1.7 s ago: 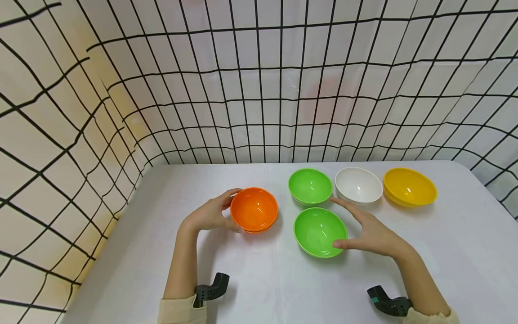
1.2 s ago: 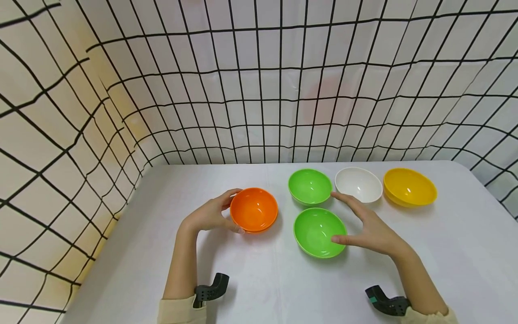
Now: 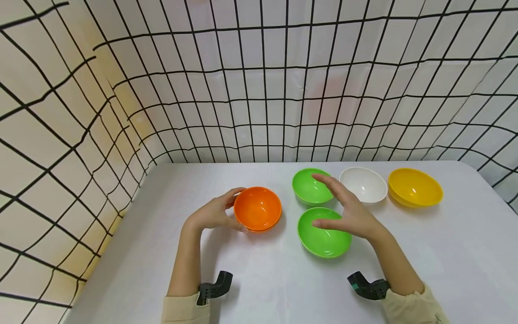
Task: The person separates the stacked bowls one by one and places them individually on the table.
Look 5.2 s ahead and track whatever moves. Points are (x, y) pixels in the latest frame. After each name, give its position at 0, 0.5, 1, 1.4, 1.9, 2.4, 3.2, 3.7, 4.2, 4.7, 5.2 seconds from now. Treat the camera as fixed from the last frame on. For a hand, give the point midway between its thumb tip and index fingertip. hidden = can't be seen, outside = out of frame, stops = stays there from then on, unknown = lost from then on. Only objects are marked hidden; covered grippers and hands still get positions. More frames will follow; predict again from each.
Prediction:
right hand: (315, 198) (289, 201) (270, 203) (262, 205) (259, 207) (258, 208) (260, 208) (262, 208) (264, 209) stops

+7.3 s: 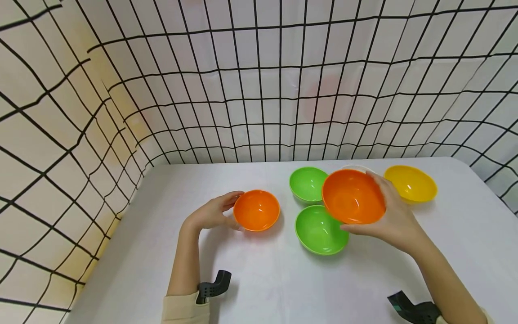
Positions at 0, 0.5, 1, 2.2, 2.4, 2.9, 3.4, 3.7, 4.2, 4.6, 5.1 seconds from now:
orange plastic bowl: (354, 197) (376, 211) (377, 224) (377, 228) stops
right hand: (358, 196) (382, 210) (383, 222) (383, 226) unknown

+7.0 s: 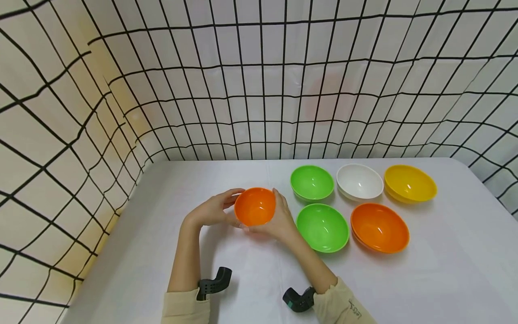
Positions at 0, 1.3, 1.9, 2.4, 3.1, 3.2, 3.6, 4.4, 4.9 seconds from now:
orange plastic bowl: (255, 207) (261, 195) (271, 190) (301, 191) (407, 196) (417, 198) (467, 204) (445, 223) (442, 228)
right hand: (265, 206) (269, 195) (279, 189) (308, 190) (415, 195) (426, 197) (475, 202) (455, 222) (453, 227)

